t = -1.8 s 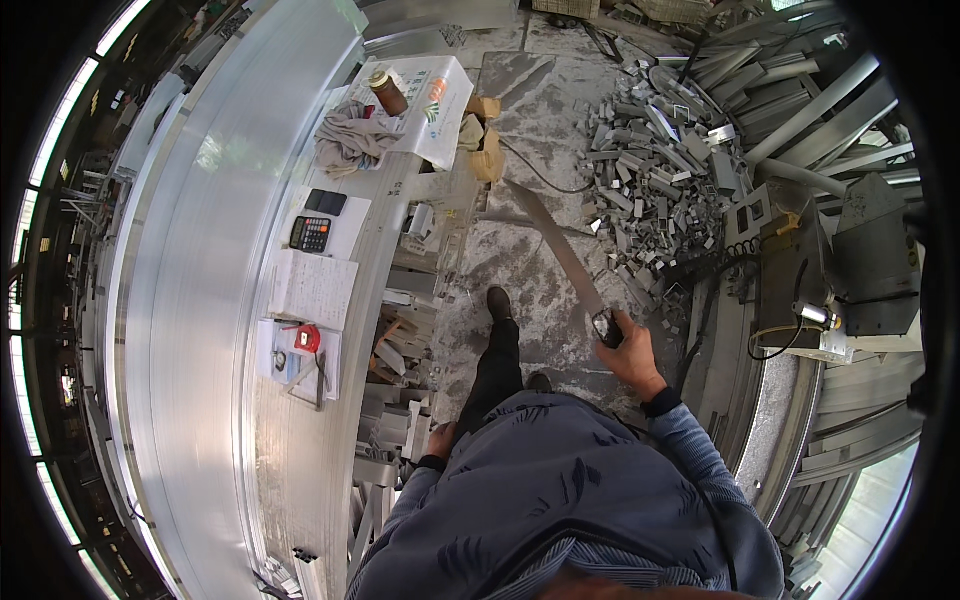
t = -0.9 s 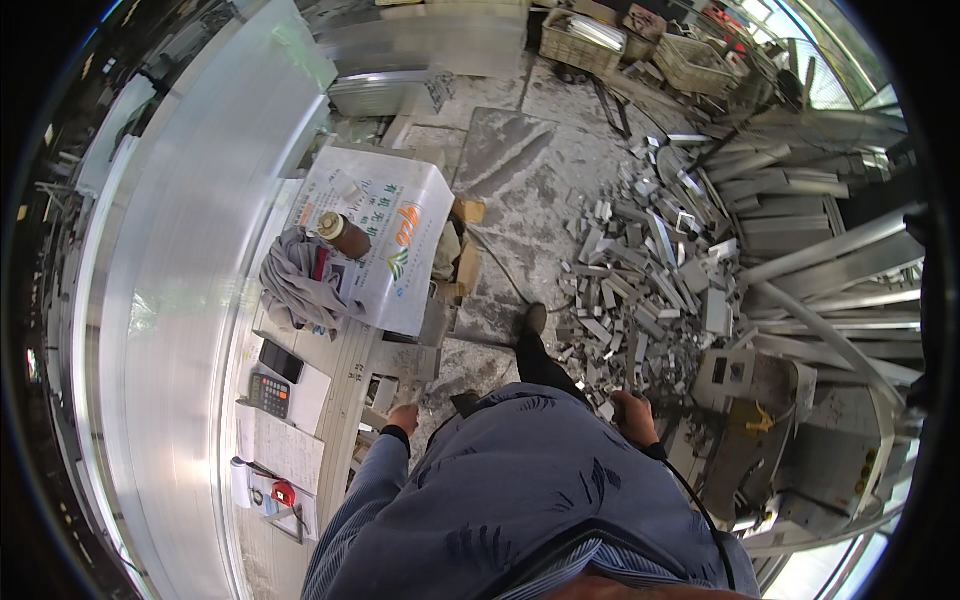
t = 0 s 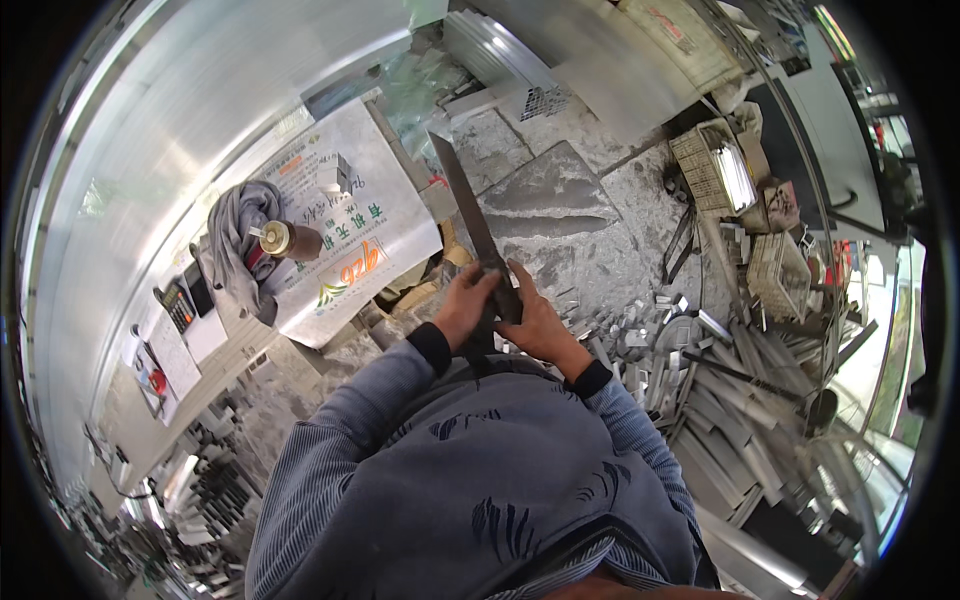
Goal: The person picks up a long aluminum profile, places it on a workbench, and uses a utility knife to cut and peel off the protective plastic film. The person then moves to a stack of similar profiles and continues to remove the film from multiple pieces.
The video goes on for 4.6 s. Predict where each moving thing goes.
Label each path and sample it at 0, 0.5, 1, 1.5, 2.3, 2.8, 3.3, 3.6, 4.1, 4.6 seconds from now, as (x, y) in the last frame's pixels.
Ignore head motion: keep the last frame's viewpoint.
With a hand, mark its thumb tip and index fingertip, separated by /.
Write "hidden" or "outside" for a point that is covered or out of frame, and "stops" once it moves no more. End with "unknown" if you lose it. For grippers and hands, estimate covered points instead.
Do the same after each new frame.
long flat knife blade: (475, 225) (369, 179) (358, 221) stops
long aluminum profile: (158, 120) (158, 120) (158, 120) (158, 120) (158, 120) outside outside (200, 10) outside outside
left hand: (494, 272)/(500, 270) (376, 217)/(369, 220) (430, 252)/(416, 257) (507, 279)/(503, 287) (504, 295)/(497, 301) (555, 230)/(547, 242) (555, 206)/(550, 221) (539, 199)/(538, 209) (450, 111)/(440, 122) outside
right hand: (498, 323)/(514, 260) (629, 298)/(631, 271) (656, 198)/(649, 191) (612, 82)/(605, 76) outside outside outside outside outside outside

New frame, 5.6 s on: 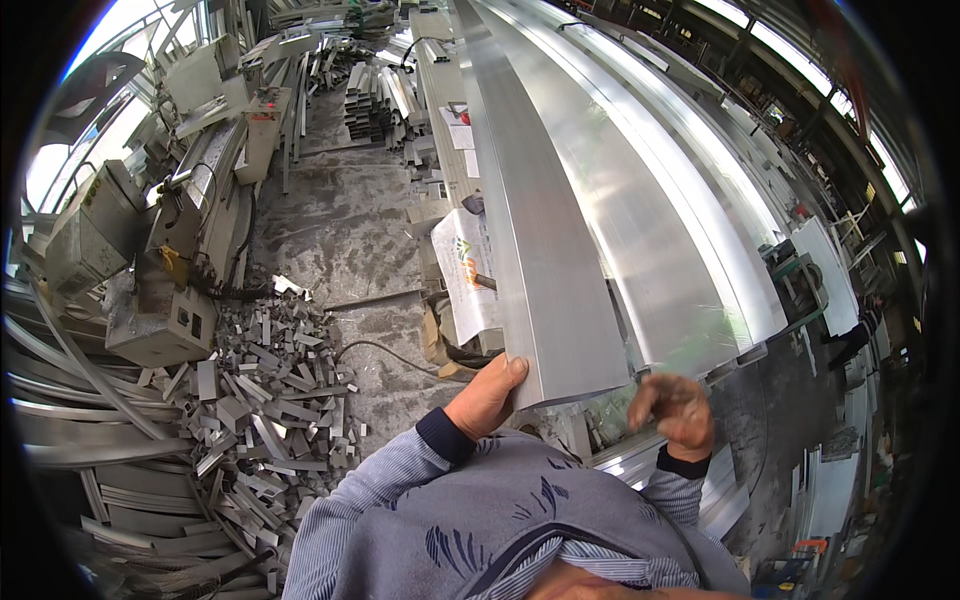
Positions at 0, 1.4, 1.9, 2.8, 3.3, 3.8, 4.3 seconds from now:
long aluminum profile: (533, 210) (313, 174) (321, 125) (325, 98) (345, 75) (344, 80) (359, 66)
left hand: (517, 355)/(548, 352) (255, 280)/(264, 287) (260, 224)/(266, 237) (248, 163)/(254, 182) (308, 98)/(311, 114) (308, 111)/(310, 125) (321, 102)/(323, 114)
right hand: (661, 433)/(644, 380) (318, 233)/(303, 245) (313, 191)/(300, 206) (341, 77)/(330, 90) (343, 74)/(327, 84) (368, 46)/(359, 55) (367, 55)/(358, 64)

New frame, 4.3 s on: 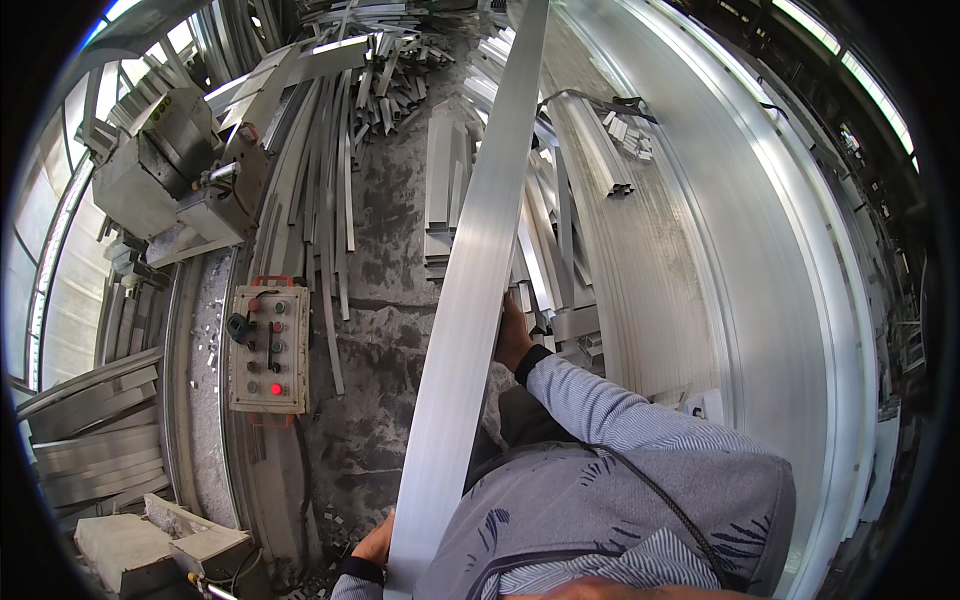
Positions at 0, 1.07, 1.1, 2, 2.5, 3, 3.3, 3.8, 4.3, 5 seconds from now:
long aluminum profile: (473, 292) (482, 358) (482, 351) (472, 280) (469, 186) (465, 182) (447, 211) (436, 258) (465, 156) (475, 144)
left hand: (413, 516)/(421, 514) (452, 376)/(457, 379) (451, 358)/(456, 362) (417, 308)/(437, 332) (407, 315)/(428, 334) (396, 328)/(410, 350) (395, 336)/(408, 346) (386, 336)/(402, 352) (395, 330)/(397, 343) (382, 355)/(379, 363)
right hand: (502, 290)/(472, 295) (502, 153)/(489, 162) (501, 153)/(489, 161) (514, 164)/(502, 170) (495, 149)/(477, 162) (498, 125)/(481, 137) (491, 129)/(473, 141) (495, 156)/(484, 168) (492, 113)/(490, 112) (498, 112)/(487, 114)

